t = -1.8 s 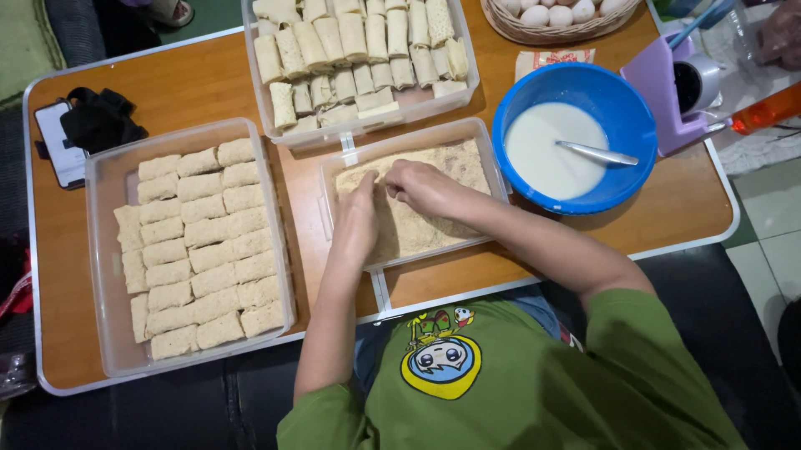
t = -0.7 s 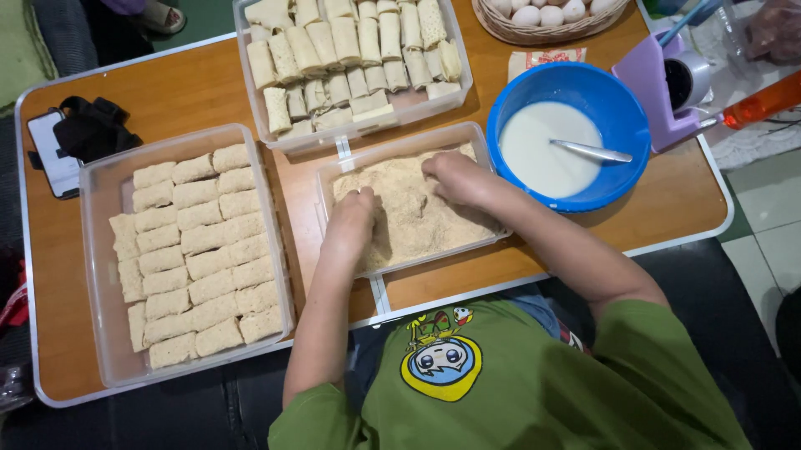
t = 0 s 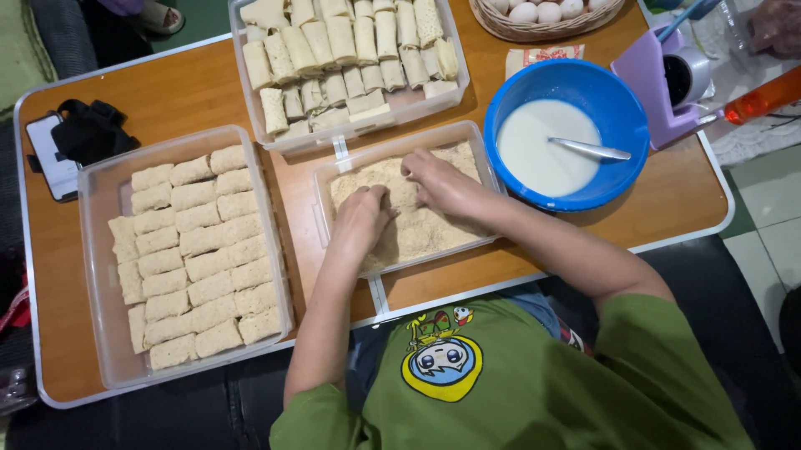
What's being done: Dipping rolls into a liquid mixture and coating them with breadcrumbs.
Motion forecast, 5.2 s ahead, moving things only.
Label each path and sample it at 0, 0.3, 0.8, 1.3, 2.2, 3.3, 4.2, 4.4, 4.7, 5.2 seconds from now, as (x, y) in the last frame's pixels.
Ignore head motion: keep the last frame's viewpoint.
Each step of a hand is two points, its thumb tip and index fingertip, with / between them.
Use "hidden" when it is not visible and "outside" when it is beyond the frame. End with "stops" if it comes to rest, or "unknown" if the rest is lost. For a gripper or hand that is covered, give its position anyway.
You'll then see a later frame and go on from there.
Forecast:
left hand: (393, 210)/(386, 194) (389, 251)/(376, 209) (369, 201)/(380, 183) (358, 205)/(370, 178) (370, 221)/(365, 219) (362, 221)/(358, 191) (375, 208)/(378, 189) (382, 210)/(381, 186) (394, 211)/(380, 179) (391, 215)/(386, 191)
right hand: (417, 199)/(409, 176) (447, 239)/(432, 214) (407, 185)/(403, 179) (393, 194)/(396, 192) (434, 207)/(438, 206) (410, 199)/(407, 191) (407, 196)/(404, 189) (411, 208)/(398, 187) (404, 208)/(397, 174) (411, 211)/(399, 179)

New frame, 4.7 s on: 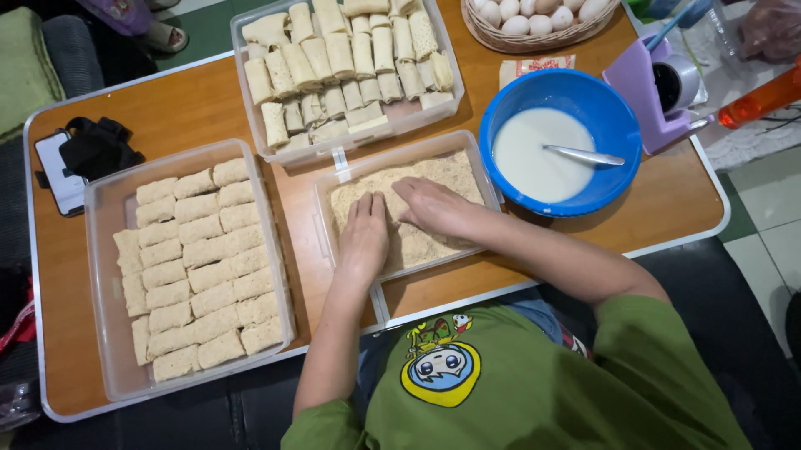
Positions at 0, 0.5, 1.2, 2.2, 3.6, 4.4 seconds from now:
left hand: (393, 224)/(378, 193) (389, 228)/(384, 205) (395, 227)/(392, 212) (386, 221)/(395, 207) (393, 218)/(393, 202) (371, 242)/(378, 226)
right hand: (403, 221)/(395, 188) (409, 223)/(397, 192) (425, 226)/(412, 201) (410, 207)/(408, 201) (418, 192)/(417, 187) (448, 214)/(449, 212)

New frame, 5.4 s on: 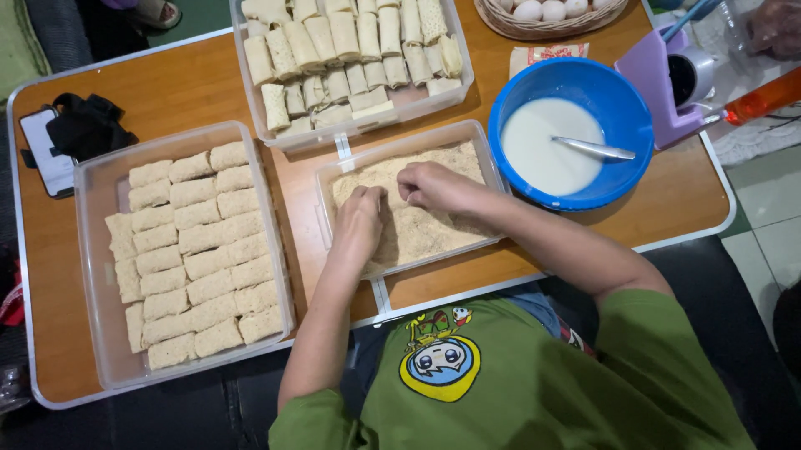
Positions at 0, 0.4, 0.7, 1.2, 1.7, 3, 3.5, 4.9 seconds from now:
left hand: (372, 210)/(382, 192) (376, 224)/(382, 178) (382, 217)/(376, 205) (383, 204)/(389, 197) (379, 213)/(377, 194) (399, 236)/(378, 187) (378, 196)/(380, 177) (365, 217)/(370, 174)
right hand: (411, 201)/(411, 196) (421, 182)/(400, 174) (438, 176)/(430, 174) (414, 201)/(414, 192) (413, 178)/(420, 172) (451, 235)/(443, 209) (427, 174)/(414, 168) (399, 215)/(392, 211)

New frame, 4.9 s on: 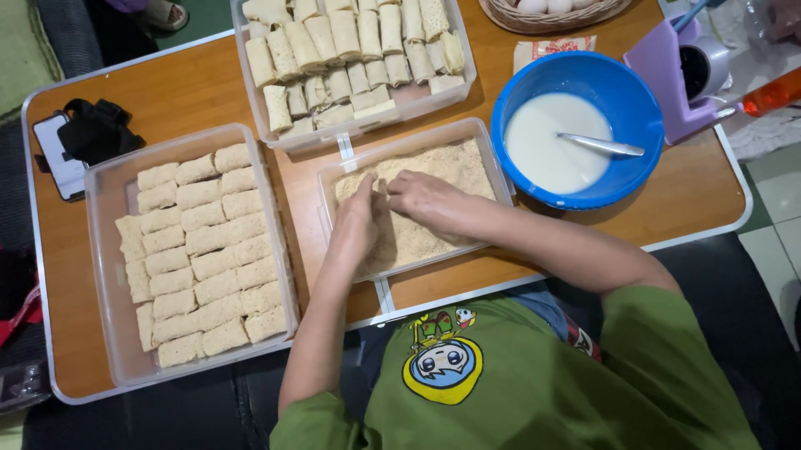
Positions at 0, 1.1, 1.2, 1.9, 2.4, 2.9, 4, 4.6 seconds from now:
breadcrumb-coated roll: (393, 198) (406, 197) (408, 199) (403, 196) (403, 196) (410, 199) (399, 199) (410, 202)
left hand: (368, 217)/(372, 173) (386, 207)/(391, 184) (386, 211)/(387, 185) (380, 213)/(379, 193) (392, 209)/(392, 187) (401, 217)/(392, 185) (381, 204)/(384, 176) (390, 242)/(379, 204)
right hand: (402, 214)/(395, 210) (419, 208)/(410, 183) (424, 214)/(408, 186) (421, 198)/(418, 188) (423, 195)/(421, 184) (420, 214)/(412, 186) (404, 204)/(400, 195) (449, 223)/(445, 195)

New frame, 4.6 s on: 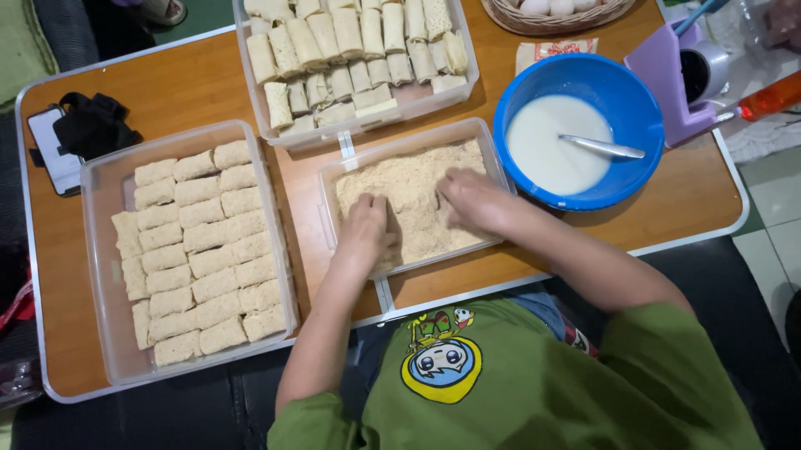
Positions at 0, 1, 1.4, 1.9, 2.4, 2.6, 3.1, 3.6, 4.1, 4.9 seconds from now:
breadcrumb-coated roll: (412, 202) (413, 206) (416, 203) (418, 205) (419, 211) (419, 201) (415, 190) (412, 185) (409, 186) (409, 200)
left hand: (392, 242)/(381, 204) (405, 219)/(393, 190) (402, 214)/(399, 194) (405, 217)/(403, 202) (400, 220)/(406, 204) (409, 215)/(403, 198) (411, 205)/(409, 183) (412, 203)/(406, 180) (409, 201)/(403, 182) (406, 208)/(402, 194)
right hand: (451, 224)/(447, 195) (427, 225)/(416, 194) (426, 216)/(416, 192) (428, 220)/(421, 200) (428, 222)/(421, 205) (432, 208)/(420, 193) (427, 203)/(415, 173) (425, 190)/(412, 174) (420, 193)/(412, 178) (450, 194)/(440, 182)

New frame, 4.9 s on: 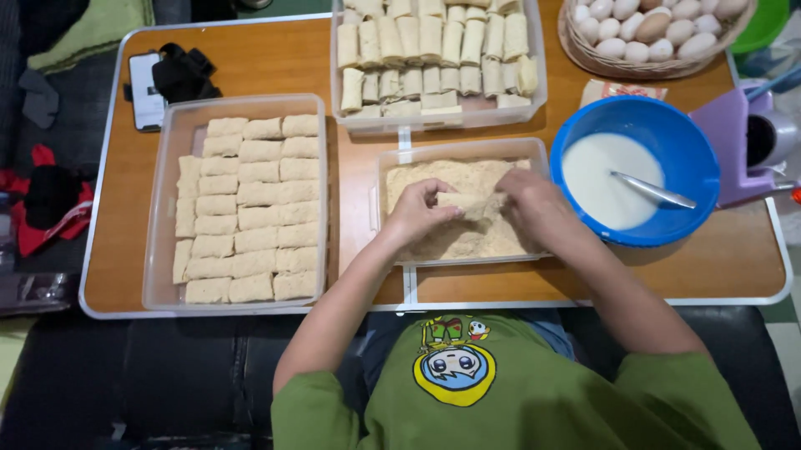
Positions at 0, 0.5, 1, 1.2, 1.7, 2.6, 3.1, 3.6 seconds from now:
breadcrumb-coated roll: (464, 202) (457, 201) (307, 130) (299, 121) (312, 115) (303, 116) stops
left hand: (459, 211)/(457, 196) (451, 207)/(450, 193) (308, 138)/(303, 131) (297, 121)/(291, 116) (313, 114)/(311, 114) (291, 103)/(268, 94) (426, 92)/(437, 87) (428, 96)/(427, 91)
right hand: (507, 205)/(500, 191) (501, 205)/(505, 199) (496, 211)/(496, 196) (490, 217)/(492, 200) (487, 218)/(488, 204) (490, 207)/(498, 204) (492, 214)/(491, 208) (479, 224)/(481, 216)

